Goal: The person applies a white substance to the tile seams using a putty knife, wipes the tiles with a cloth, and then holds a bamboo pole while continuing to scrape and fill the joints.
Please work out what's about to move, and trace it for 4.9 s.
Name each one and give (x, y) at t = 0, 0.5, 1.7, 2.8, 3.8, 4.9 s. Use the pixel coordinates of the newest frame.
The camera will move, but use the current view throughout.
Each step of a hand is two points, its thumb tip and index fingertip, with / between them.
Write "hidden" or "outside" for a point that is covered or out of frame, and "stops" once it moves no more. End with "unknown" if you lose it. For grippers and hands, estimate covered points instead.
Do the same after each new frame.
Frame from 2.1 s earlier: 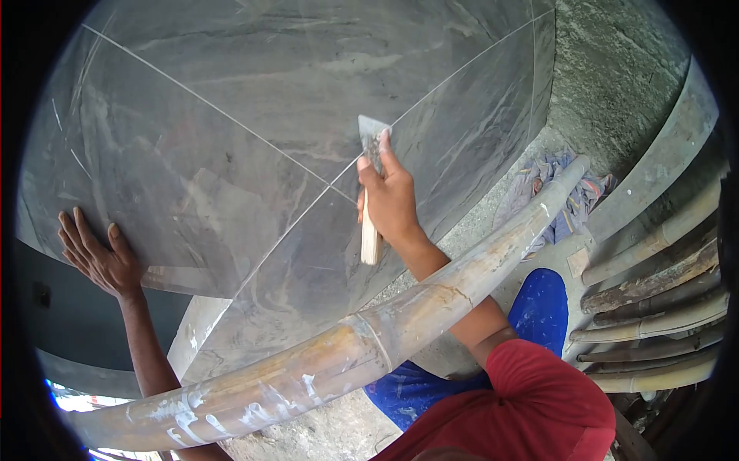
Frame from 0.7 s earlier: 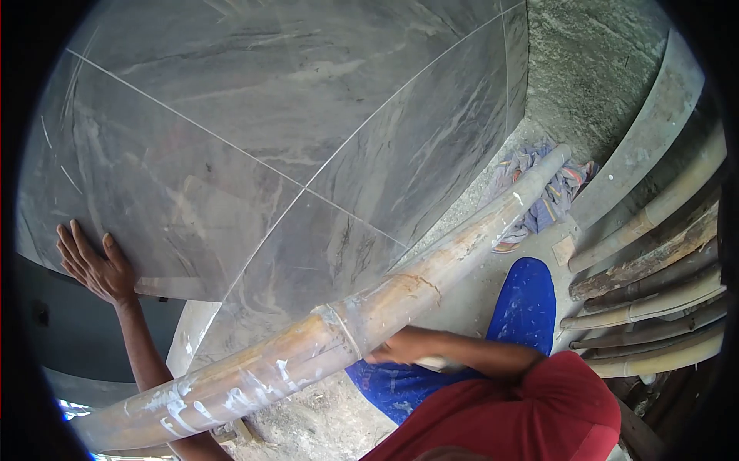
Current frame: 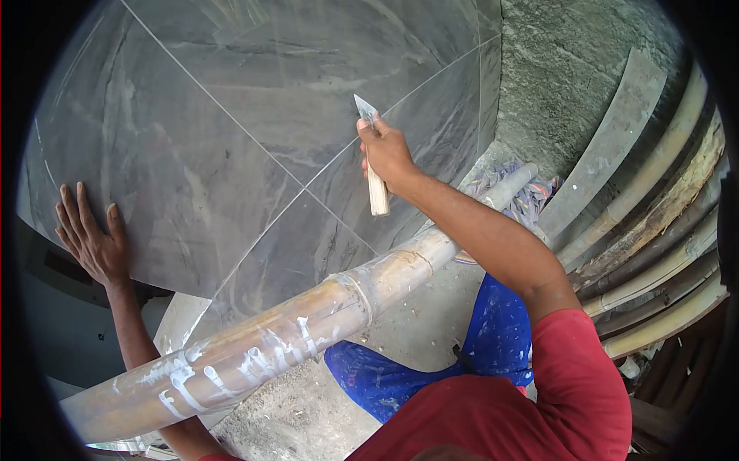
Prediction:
putty knife with wooden handle: (373, 153) (378, 156) (375, 157) (377, 150) (404, 119) (430, 116)
right hand: (359, 124)/(367, 120) (369, 119)/(381, 114) (365, 128)/(377, 122) (370, 122)/(385, 121) (399, 90)/(401, 91) (421, 90)/(428, 85)

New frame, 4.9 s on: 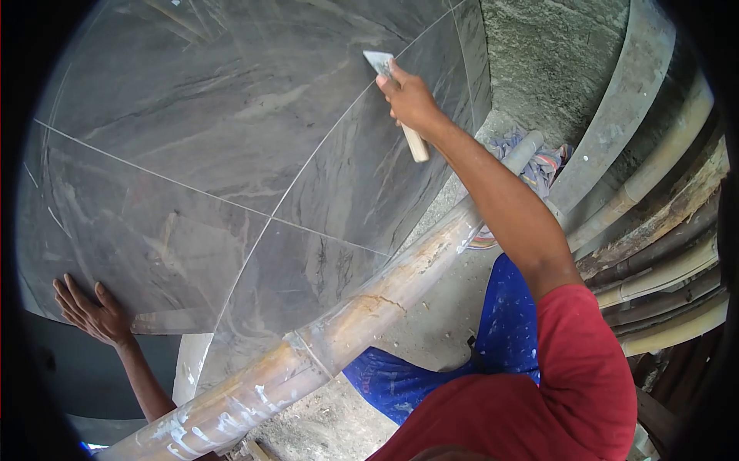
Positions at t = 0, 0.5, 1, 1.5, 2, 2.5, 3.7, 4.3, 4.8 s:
putty knife with wooden handle: (400, 105) (412, 107) (409, 110) (435, 69) (435, 79) (441, 76) (454, 57) (453, 59) (437, 83)
right hand: (381, 78)/(392, 68) (390, 81)/(402, 64) (388, 91)/(398, 73) (414, 43)/(423, 33) (416, 51)/(426, 40) (427, 52)/(432, 39) (436, 35)/(442, 25) (437, 32)/(444, 22) (420, 69)/(424, 52)

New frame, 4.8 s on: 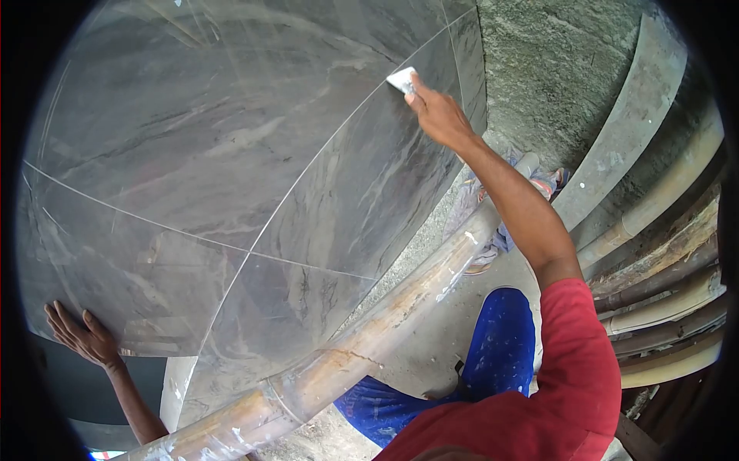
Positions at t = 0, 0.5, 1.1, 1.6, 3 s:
putty knife with wooden handle: (427, 109) (430, 98) (397, 130) (371, 159) (306, 204)
right hand: (410, 94)/(415, 74) (410, 78)/(417, 56) (376, 110)/(390, 85) (344, 140)/(361, 108) (283, 208)/(256, 180)

